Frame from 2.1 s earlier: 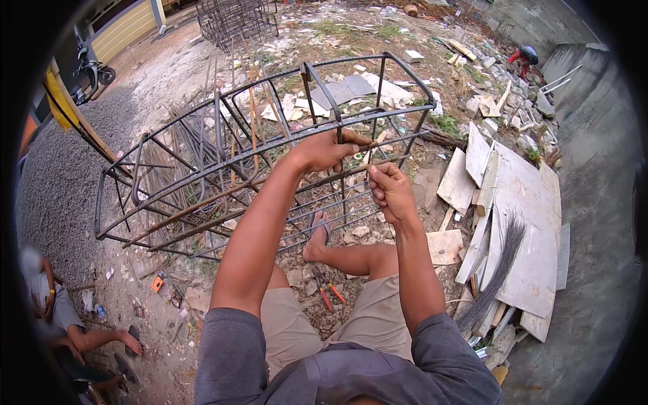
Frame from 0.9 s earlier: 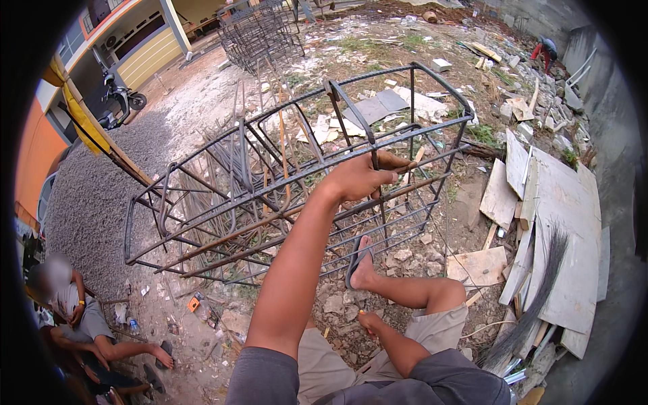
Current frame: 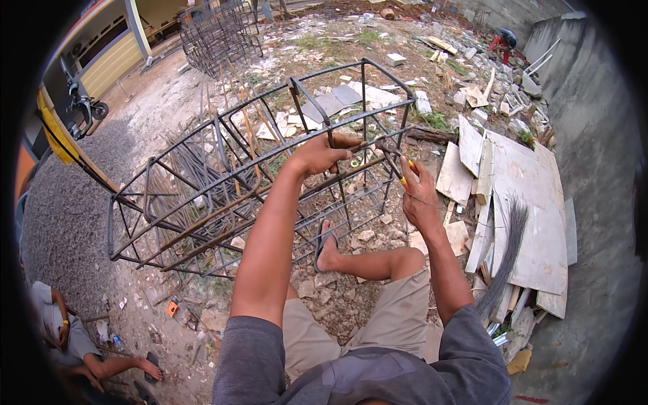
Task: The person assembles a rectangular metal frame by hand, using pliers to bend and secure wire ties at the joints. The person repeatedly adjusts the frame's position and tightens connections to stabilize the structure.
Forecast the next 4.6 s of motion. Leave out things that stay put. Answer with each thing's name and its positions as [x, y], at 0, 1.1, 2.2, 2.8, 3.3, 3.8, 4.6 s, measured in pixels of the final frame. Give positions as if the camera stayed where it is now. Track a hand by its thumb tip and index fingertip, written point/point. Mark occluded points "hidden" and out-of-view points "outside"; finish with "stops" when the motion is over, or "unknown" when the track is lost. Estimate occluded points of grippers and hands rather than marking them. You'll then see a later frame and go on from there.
rectangular rebar cage: [271, 177] [269, 176] [269, 179] [278, 172] [280, 170] [283, 165] [281, 170]
pliers with orange and yellow handles: [397, 169] [390, 166] [398, 181] [411, 169] [404, 171] [408, 165] [375, 256]
thin tie wire: [379, 150] [362, 152] [379, 149] [391, 143] [381, 145] [383, 145] [368, 221]
left hand: [352, 155]/[360, 144] [352, 156]/[358, 145] [372, 153]/[377, 141] [384, 146]/[389, 135] [375, 145]/[380, 135] [376, 144]/[380, 135] [375, 140]/[357, 131]
right hand: [407, 187]/[404, 159] [411, 187]/[418, 169] [409, 199]/[398, 209] [414, 190]/[411, 191] [404, 203]/[414, 189] [416, 182]/[425, 176] [364, 268]/[361, 258]

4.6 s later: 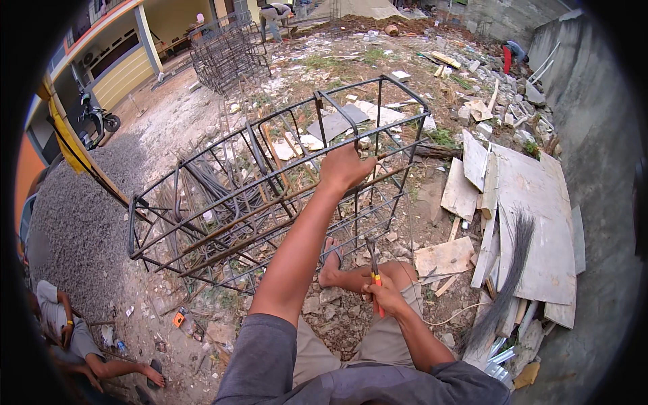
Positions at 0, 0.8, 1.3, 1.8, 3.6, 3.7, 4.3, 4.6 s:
rectangular rebar cage: [283, 190] [269, 207] [269, 207] [269, 207] [323, 314] [324, 315] [338, 320] [347, 328]
pliers with orange and yellow handles: [376, 273] [327, 307] [376, 300] [425, 311] hidden hidden hidden hidden
thin tie wire: [369, 239] [303, 268] [280, 271] [281, 264] hidden hidden hidden hidden
left hand: [372, 160]/[356, 152] [306, 277]/[307, 262] [281, 265]/[283, 262] [285, 262]/[287, 258] [241, 360]/[236, 358] [243, 364]/[239, 363] [226, 315]/[210, 287] [228, 276]/[254, 243]
right hand: [365, 285]/[362, 275] [326, 319]/[303, 317] [368, 314]/[361, 303] [429, 269]/[443, 260] [451, 270]/[436, 272] [453, 275]/[438, 277] [466, 325]/[455, 326] [493, 327]/[482, 328]

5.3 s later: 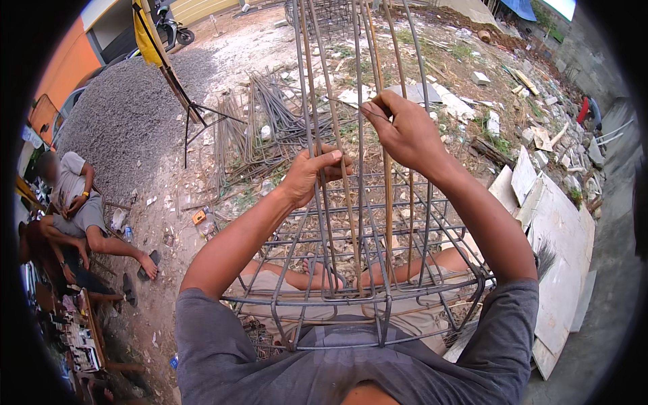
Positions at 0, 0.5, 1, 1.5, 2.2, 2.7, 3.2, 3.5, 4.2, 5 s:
rectangular rebar cage: [354, 253] [354, 266] [364, 262] [369, 262] [362, 260] [369, 261] stops
thin tie wire: [373, 111] hidden hidden hidden [416, 220] [373, 243] [366, 248] [366, 245] [365, 249] [370, 251]
left hand: [335, 152]/[340, 152] [338, 151]/[331, 142] [368, 259]/[359, 253] [379, 275]/[357, 246] [376, 280]/[362, 245] [376, 276]/[356, 245] [361, 271]/[359, 247] [360, 268]/[361, 244] [361, 253]/[357, 259] [362, 262]/[364, 246]
right hand: [364, 105]/[380, 114] [333, 78]/[340, 89] [336, 76]/[346, 89] [340, 84]/[350, 95] [425, 219]/[424, 218] [390, 268]/[392, 252] [381, 266]/[382, 253] [383, 273]/[380, 248] [365, 278]/[380, 257] [380, 263]/[386, 257]

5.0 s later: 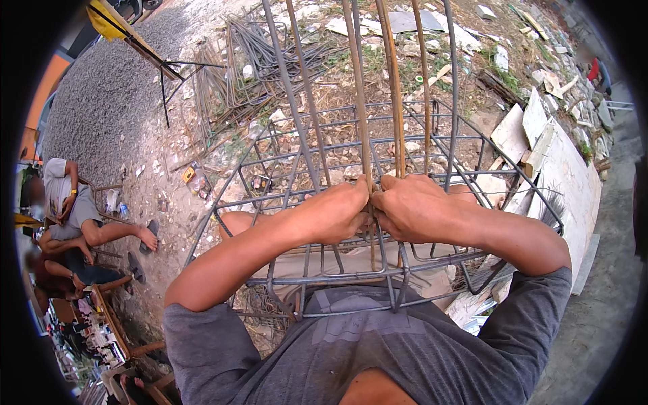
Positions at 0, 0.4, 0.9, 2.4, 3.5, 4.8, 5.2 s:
rectangular rebar cage: [370, 208] [371, 206] [364, 207] [422, 222] [391, 207] [364, 209] [358, 209]
pliers with orange and yellow handles: hidden hidden hidden hidden [562, 295] [429, 205] [428, 199]
thin tie wire: [371, 200] [374, 201] [374, 202] hidden hidden [383, 219] [382, 218]
left hand: [362, 214]/[364, 193] [367, 212]/[366, 191] [369, 215]/[368, 192] [349, 204]/[352, 182] [369, 217]/[368, 201] [373, 219]/[371, 199] [374, 221]/[376, 200]
right hand: [384, 216]/[391, 208] [387, 212]/[388, 204] [398, 222]/[402, 216] [444, 246]/[443, 249] [548, 293]/[551, 287] [475, 206]/[461, 189] [479, 229]/[486, 205]

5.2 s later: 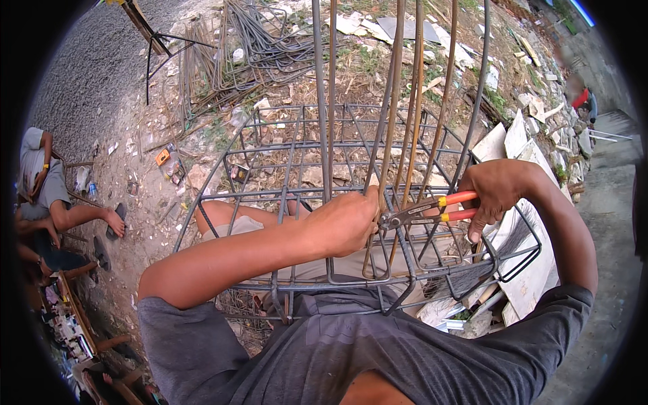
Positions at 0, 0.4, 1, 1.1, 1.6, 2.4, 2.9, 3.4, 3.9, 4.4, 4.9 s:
rectangular rebar cage: [354, 213] [353, 211] [354, 208] [358, 207] [360, 206] [368, 211] [359, 209] [357, 207] [363, 202] [363, 206] [361, 208]
pliers with orange and yellow handles: [427, 210] [424, 209] [421, 210] [422, 218] [429, 220] [424, 208] [418, 212] [414, 208] [418, 214] [419, 212] [417, 205]
left hand: [370, 226]/[373, 205] [370, 228]/[371, 205] [367, 227]/[365, 205] [369, 231]/[363, 208] [370, 233]/[369, 209] [366, 231]/[368, 210] [408, 179]/[366, 135] [384, 163]/[363, 135] [381, 177]/[364, 135] [378, 249]/[365, 208] [379, 305]/[357, 207]
right hand: [474, 241]/[480, 219] [456, 206]/[452, 177] [452, 201]/[464, 192] [457, 211]/[469, 202] [473, 244]/[469, 221] [452, 222]/[464, 204] [450, 205]/[458, 185] [450, 194]/[457, 189] [455, 195]/[462, 192] [466, 213]/[464, 195] [444, 188]/[447, 167]

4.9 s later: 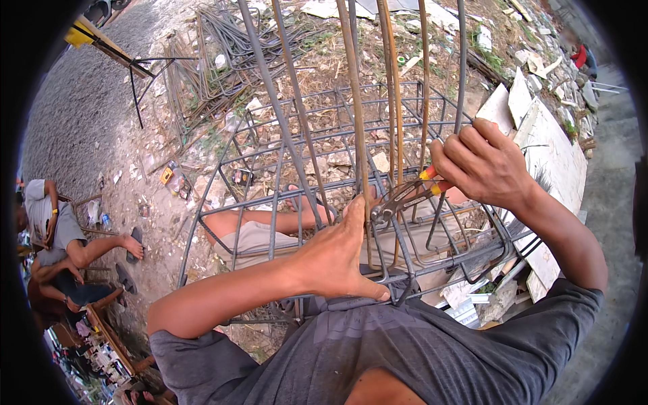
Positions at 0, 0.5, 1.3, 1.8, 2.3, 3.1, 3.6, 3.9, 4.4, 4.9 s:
rectangular rebar cage: [356, 200] [352, 206] [345, 205] [347, 206] [349, 206] [349, 205] [346, 204] [358, 203] [321, 215] [306, 236]
pliers with orange and yellow handles: [415, 190] [416, 197] [424, 200] [422, 198] [423, 198] [415, 191] [410, 203] [419, 203] [419, 197] [445, 168]
left hand: [386, 301]/[354, 199] [384, 293]/[359, 200] [384, 293]/[356, 205] [386, 291]/[354, 200] [388, 292]/[356, 198] [386, 292]/[354, 200] [388, 295]/[355, 205] [385, 292]/[353, 200] [394, 288]/[363, 196] [398, 229]/[368, 194]
right hand: [443, 167]/[442, 145] [448, 176]/[440, 149] [462, 204]/[460, 164] [458, 190]/[458, 171] [458, 193]/[463, 178] [446, 192]/[461, 162] [441, 179]/[430, 162] [448, 208]/[477, 193] [443, 183]/[426, 164] [467, 173]/[452, 157]

